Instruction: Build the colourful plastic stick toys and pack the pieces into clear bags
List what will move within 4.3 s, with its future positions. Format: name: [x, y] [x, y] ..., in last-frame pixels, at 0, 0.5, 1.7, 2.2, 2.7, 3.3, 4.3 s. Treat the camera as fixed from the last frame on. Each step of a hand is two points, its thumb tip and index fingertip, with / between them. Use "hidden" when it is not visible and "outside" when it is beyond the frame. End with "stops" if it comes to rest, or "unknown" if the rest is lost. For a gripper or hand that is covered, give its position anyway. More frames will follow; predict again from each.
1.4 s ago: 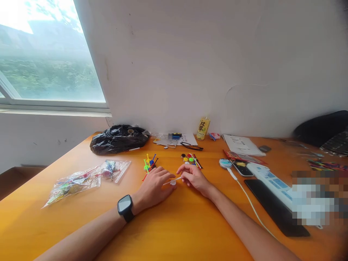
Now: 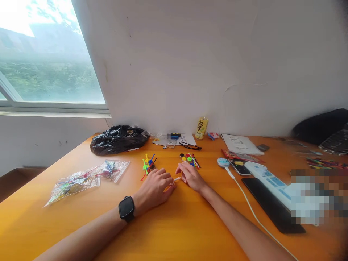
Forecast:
white arrow spinner toy: [173, 181] [174, 180] hidden [151, 170] [150, 168] [146, 167] [146, 167]
white arrow spinner toy: hidden hidden hidden hidden [194, 159] [196, 156] [174, 176]
left hand: [175, 184]/[172, 188] [173, 179]/[171, 184] [158, 167]/[157, 169] [177, 202]/[185, 182] [172, 185]/[176, 174] [172, 187]/[177, 178] [171, 186]/[175, 178]
right hand: [179, 163]/[178, 174] [178, 167]/[177, 176] [196, 161]/[195, 162] [196, 163]/[196, 164] [196, 163]/[197, 166] [199, 159]/[199, 161] [184, 168]/[183, 172]

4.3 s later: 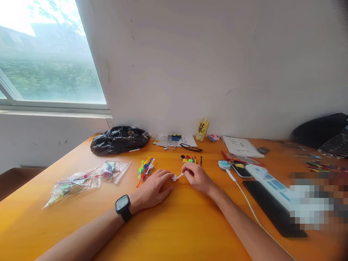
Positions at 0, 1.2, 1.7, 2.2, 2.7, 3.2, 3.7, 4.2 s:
white arrow spinner toy: [147, 169] [147, 169] [147, 169] [147, 169] [155, 167] [162, 166] [172, 180] [185, 199]
white arrow spinner toy: [175, 178] [175, 182] [175, 184] [175, 182] [185, 172] stops
blue arrow spinner toy: [146, 167] [146, 167] [146, 167] [146, 167] hidden hidden hidden [184, 202]
yellow arrow spinner toy: [147, 162] [147, 162] [147, 162] [147, 162] [154, 162] [159, 162] [162, 163] [184, 194]
left hand: [172, 188]/[177, 179] [174, 188]/[177, 187] [176, 192]/[179, 177] [173, 184]/[179, 172] [164, 175]/[164, 165] [162, 173]/[168, 171] [162, 174]/[168, 172] [178, 207]/[190, 210]
right hand: [186, 170]/[184, 174] [179, 179]/[177, 178] [180, 170]/[181, 174] [176, 177]/[178, 176] [185, 172]/[185, 172] [179, 167]/[176, 163] [159, 146]/[156, 143] [173, 146]/[173, 147]

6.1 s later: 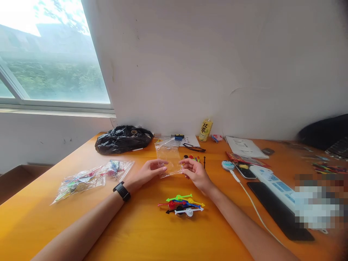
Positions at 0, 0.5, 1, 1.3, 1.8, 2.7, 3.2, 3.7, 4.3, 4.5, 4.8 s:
clear plastic zip bag: [169, 157] [165, 163] [172, 160] [173, 164] [174, 175] [182, 166] [181, 166] [179, 174] [177, 176] [176, 176] [172, 164]
left hand: [170, 168]/[169, 166] [171, 172]/[170, 164] [166, 163]/[164, 159] [168, 164]/[167, 165] [164, 159]/[168, 160] [168, 162]/[165, 168] [167, 161]/[162, 170] [170, 169]/[169, 157] [171, 172]/[170, 156] [169, 169]/[169, 157] [166, 163]/[165, 153]
right hand: [182, 170]/[180, 164] [174, 176]/[174, 171] [183, 164]/[184, 155] [190, 158]/[188, 155] [183, 169]/[185, 151] [192, 157]/[189, 159] [192, 157]/[191, 161] [186, 162]/[185, 163] [183, 165]/[185, 162] [182, 167]/[187, 153] [186, 161]/[189, 159]

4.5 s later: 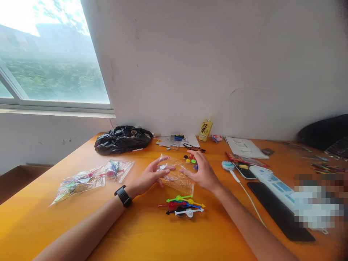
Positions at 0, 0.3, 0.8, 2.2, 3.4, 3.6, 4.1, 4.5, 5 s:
green arrow spinner toy: [179, 198] [179, 198] [179, 198] [179, 198] [179, 198] [179, 198] [179, 198] [179, 198] [179, 190]
red arrow spinner toy: [172, 205] [172, 205] [172, 205] [172, 205] [172, 205] [172, 205] [172, 205] [172, 205] [173, 193]
clear plastic zip bag: [176, 177] [173, 164] [174, 166] [170, 174] [176, 178] [174, 175] [167, 158] [165, 153] [166, 154]
left hand: [170, 170]/[170, 157] [166, 163]/[165, 153] [155, 153]/[170, 154] [160, 157]/[179, 163] [163, 160]/[173, 168] [161, 159]/[170, 165] [149, 151]/[162, 157] stops
right hand: [182, 168]/[187, 153] [186, 161]/[190, 159] [190, 159]/[180, 164] [200, 162]/[165, 171] [178, 206]/[165, 179] [178, 199]/[166, 177] [185, 163]/[183, 155] [182, 184]/[181, 176] [176, 196]/[176, 195]

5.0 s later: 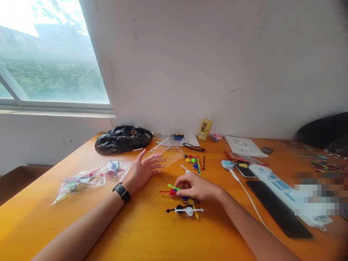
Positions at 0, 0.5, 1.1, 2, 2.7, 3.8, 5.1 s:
green arrow spinner toy: [178, 189] [176, 185] [176, 167] [179, 148] [173, 154] [156, 159] [158, 163]
red arrow spinner toy: [172, 192] [171, 180] [164, 187] [164, 187] [164, 187] [163, 182] [173, 148]
blue arrow spinner toy: [185, 199] [182, 195] [176, 196] stops
yellow arrow spinner toy: [194, 205] [182, 199] stops
right hand: [176, 195]/[176, 194] [174, 184]/[177, 184] [180, 163]/[181, 165] [182, 149]/[177, 148] [178, 150]/[176, 152] [166, 178]/[165, 179] [178, 145]/[177, 149]

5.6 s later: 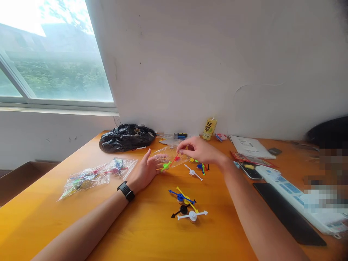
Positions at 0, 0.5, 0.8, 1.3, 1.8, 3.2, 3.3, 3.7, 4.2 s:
red arrow spinner toy: [177, 157] [171, 149] [171, 153] hidden hidden hidden hidden hidden hidden
blue arrow spinner toy: [181, 196] [181, 196] [181, 196] [181, 196] [181, 196] [191, 144] [187, 147] [168, 156] [156, 163]
left hand: [153, 150]/[167, 155] [154, 149]/[167, 157] [154, 150]/[169, 156] [162, 154]/[173, 158] [163, 158]/[166, 155] [149, 149]/[164, 154] stops
right hand: [180, 152]/[179, 156] [176, 145]/[175, 146] [174, 154]/[170, 157] [185, 164]/[175, 170] [190, 149]/[189, 149] [197, 141]/[202, 148] [194, 144]/[200, 151] [181, 154]/[178, 158] [173, 154]/[169, 158]

